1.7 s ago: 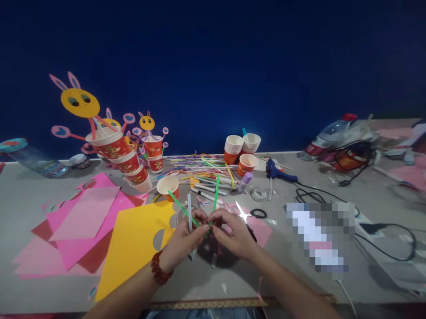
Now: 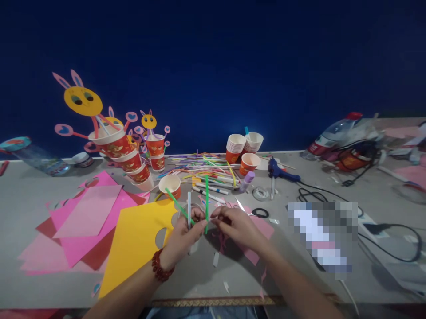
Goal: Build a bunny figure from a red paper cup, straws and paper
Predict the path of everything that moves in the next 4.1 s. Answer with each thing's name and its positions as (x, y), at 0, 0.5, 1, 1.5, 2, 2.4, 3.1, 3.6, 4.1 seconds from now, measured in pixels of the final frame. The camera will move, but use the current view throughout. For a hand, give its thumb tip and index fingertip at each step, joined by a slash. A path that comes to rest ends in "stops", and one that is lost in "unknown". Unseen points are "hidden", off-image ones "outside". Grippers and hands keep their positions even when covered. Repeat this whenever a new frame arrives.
pale blue-white straw: (189, 221) (214, 240) (205, 231) (205, 242) (204, 238) (207, 239) (205, 247) stops
green straw: (182, 209) (211, 234) (215, 232) (215, 242) (208, 244) (205, 242) (201, 245) (203, 238) (203, 238)
green straw: (207, 204) (223, 235) (222, 233) (224, 243) (225, 247) (223, 251) (225, 253) (209, 240) (207, 241)
left hand: (207, 219)/(202, 223) (226, 249)/(218, 264) (223, 234)/(222, 240) (223, 241)/(224, 249) (212, 222)/(218, 235) (219, 237)/(221, 240) (217, 226)/(223, 231) (214, 222)/(216, 227) (214, 222)/(214, 229)
right hand: (214, 220)/(215, 224) (210, 222)/(208, 229) (211, 218)/(212, 222) (215, 214)/(218, 214) (212, 220)/(217, 222) (209, 219)/(217, 215) (211, 216)/(214, 220) (210, 219)/(210, 205) (211, 220)/(214, 195)

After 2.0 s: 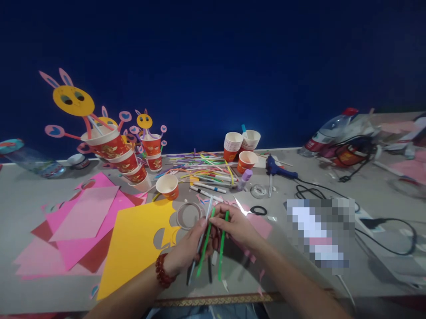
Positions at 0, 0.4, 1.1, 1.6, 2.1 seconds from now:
pale blue-white straw: (202, 237) (205, 238) (203, 246) stops
green straw: (222, 245) (220, 249) (222, 252) (207, 239) (205, 240)
left hand: (210, 221)/(216, 233) (217, 235)/(220, 239) (214, 225)/(221, 229) (211, 221)/(214, 225) (212, 221)/(211, 228)
right hand: (209, 219)/(214, 221) (207, 218)/(215, 214) (208, 215)/(212, 219) (207, 218)/(207, 204) (208, 219)/(211, 194)

